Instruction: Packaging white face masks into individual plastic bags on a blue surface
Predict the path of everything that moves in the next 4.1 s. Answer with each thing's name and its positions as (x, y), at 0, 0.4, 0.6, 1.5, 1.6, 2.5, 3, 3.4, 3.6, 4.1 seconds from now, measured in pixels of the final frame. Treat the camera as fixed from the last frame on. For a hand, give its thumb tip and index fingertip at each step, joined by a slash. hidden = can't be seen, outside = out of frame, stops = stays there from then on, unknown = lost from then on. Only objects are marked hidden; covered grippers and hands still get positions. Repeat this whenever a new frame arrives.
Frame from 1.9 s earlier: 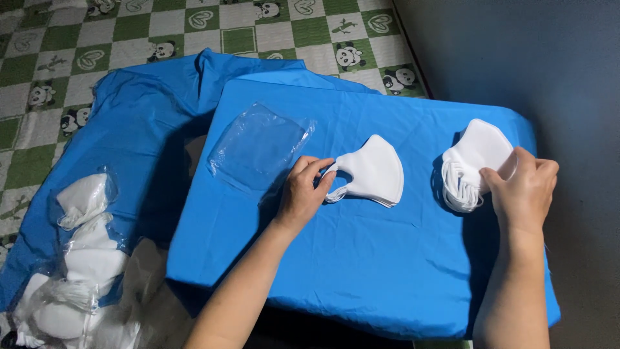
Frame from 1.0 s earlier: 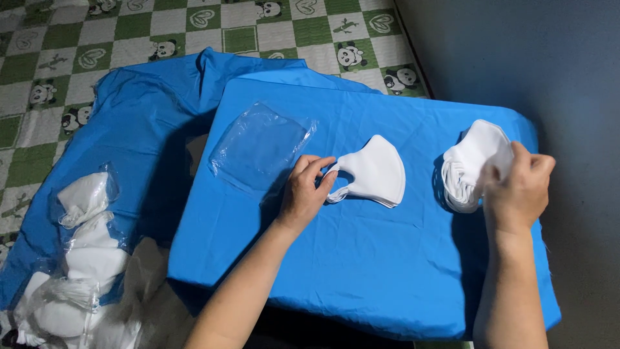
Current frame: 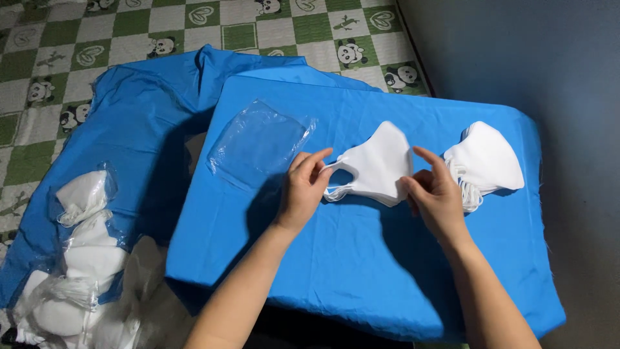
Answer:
white face mask: (486, 157) (486, 157) (486, 157) (485, 153) (485, 152) (484, 152) (486, 151) (438, 155) (385, 163) (376, 168)
left hand: (330, 170)/(331, 149) (333, 178)/(333, 158) (330, 180)/(334, 160) (332, 171)/(329, 155) (332, 171)/(330, 156) (334, 171)/(331, 154) (335, 172)/(331, 154) (352, 190)/(342, 143) (355, 189)/(343, 144) (336, 175)/(338, 157)
right hand: (403, 178)/(413, 150) (398, 185)/(395, 167) (396, 187)/(391, 175) (486, 172)/(520, 151) (485, 174)/(517, 152) (492, 170)/(512, 141) (501, 163)/(514, 149) (468, 166)/(472, 157) (415, 172)/(417, 158) (403, 176)/(401, 156)

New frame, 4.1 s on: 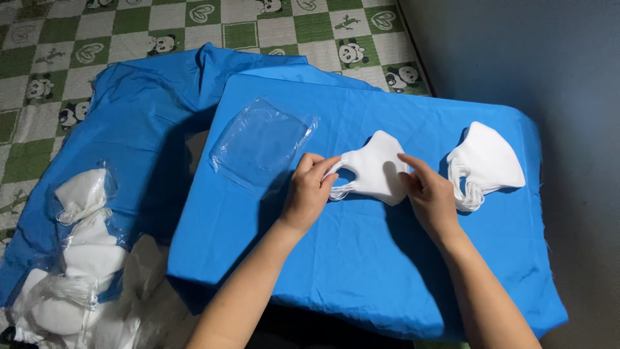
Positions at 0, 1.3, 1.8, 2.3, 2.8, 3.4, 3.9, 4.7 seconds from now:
white face mask: (488, 156) (486, 152) (465, 147) (382, 160) (376, 167) stops
right hand: (403, 175)/(402, 156) (493, 171)/(518, 145) (496, 161)/(499, 155) (410, 173)/(419, 145) (401, 181)/(397, 159) (468, 161)/(473, 144) (503, 173)/(507, 167) (504, 172)/(512, 146)

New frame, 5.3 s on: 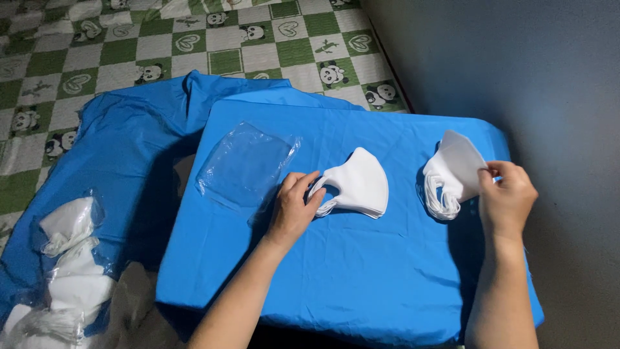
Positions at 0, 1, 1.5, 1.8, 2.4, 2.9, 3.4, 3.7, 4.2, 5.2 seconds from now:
white face mask: (459, 164) (362, 179) (361, 181) (361, 181) (361, 181) (361, 181) hidden hidden hidden hidden
white face mask: hidden (461, 167) (461, 167) (461, 167) (458, 164) (453, 159) (364, 173) (358, 178) (358, 179) (363, 176)
right hand: (486, 171)/(486, 166) (385, 190)/(386, 168) (394, 192)/(389, 175) (469, 172)/(478, 157) (467, 183)/(488, 158) (483, 169)/(488, 165) (392, 185)/(397, 161) (390, 185)/(388, 167) (386, 190)/(378, 181) (477, 181)/(484, 175)

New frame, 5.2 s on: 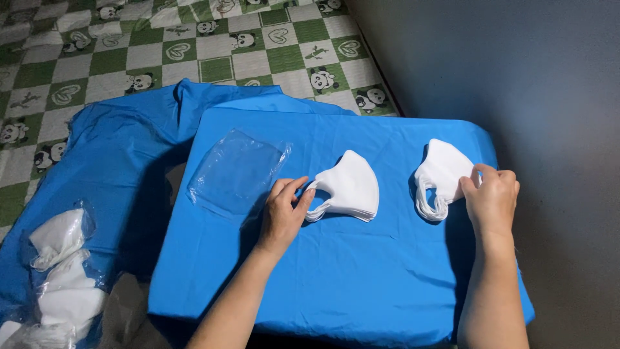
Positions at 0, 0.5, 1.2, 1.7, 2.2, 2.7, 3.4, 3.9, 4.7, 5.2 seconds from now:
white face mask: (447, 169) (446, 167) (446, 168) (380, 183) (348, 181) (345, 185) (343, 179) (343, 179) (343, 179) hidden
white face mask: hidden hidden hidden (448, 168) (448, 168) (448, 168) (444, 170) (445, 168) (375, 183) (348, 180)
left hand: (311, 191)/(306, 177) (311, 191)/(306, 177) (310, 191)/(306, 177) (333, 227)/(317, 165) (310, 193)/(309, 173) (310, 197)/(311, 179) (312, 191)/(306, 178) (311, 191)/(307, 178) (319, 218)/(317, 164) (309, 188)/(308, 168)
right hand: (465, 181)/(471, 175) (466, 179)/(477, 168) (476, 170)/(479, 169) (417, 186)/(422, 178) (380, 186)/(382, 170) (374, 191)/(366, 186) (456, 178)/(474, 158) (454, 181)/(475, 161) (407, 188)/(402, 185) (379, 189)/(383, 161)

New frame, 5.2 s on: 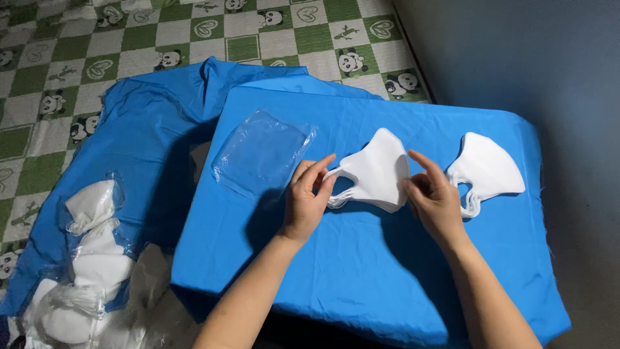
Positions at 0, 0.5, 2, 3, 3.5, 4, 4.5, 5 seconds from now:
white face mask: (487, 166) (487, 166) (484, 165) (480, 163) (483, 159) (389, 168) (375, 172) (373, 172)
left hand: (332, 175)/(332, 154) (336, 183)/(334, 160) (333, 178)/(329, 161) (334, 179)/(329, 162) (334, 179)/(332, 160) (349, 194)/(339, 155) (332, 178)/(335, 162) (331, 181)/(336, 164)
right hand: (405, 181)/(412, 152) (399, 184)/(392, 166) (495, 179)/(513, 161) (499, 181)/(501, 155) (517, 162)/(521, 162) (415, 185)/(419, 169) (399, 188)/(402, 163) (398, 190)/(392, 174)

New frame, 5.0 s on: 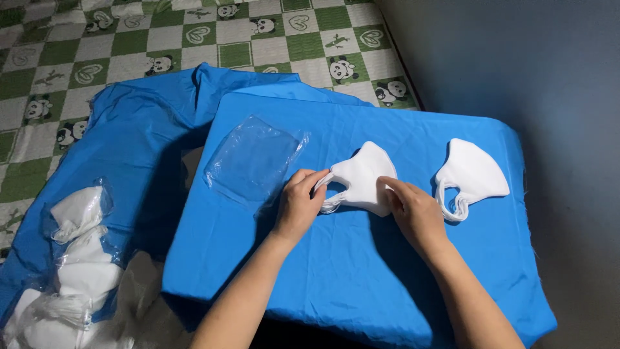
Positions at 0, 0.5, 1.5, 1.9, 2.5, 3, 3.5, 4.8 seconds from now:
white face mask: (474, 171) (474, 171) (468, 162) (406, 174) (368, 173) stops
left hand: (324, 186)/(328, 169) (328, 183)/(323, 166) (327, 183)/(323, 167) (341, 210)/(331, 156) (325, 180)/(324, 163) (335, 191)/(330, 166) (327, 186)/(327, 167) (328, 182)/(325, 166)
right hand: (390, 194)/(383, 179) (469, 171)/(471, 156) (501, 167)/(504, 166) (441, 184)/(442, 177) (399, 183)/(399, 162) (394, 184)/(385, 176) (399, 187)/(392, 172) (483, 179)/(491, 153)

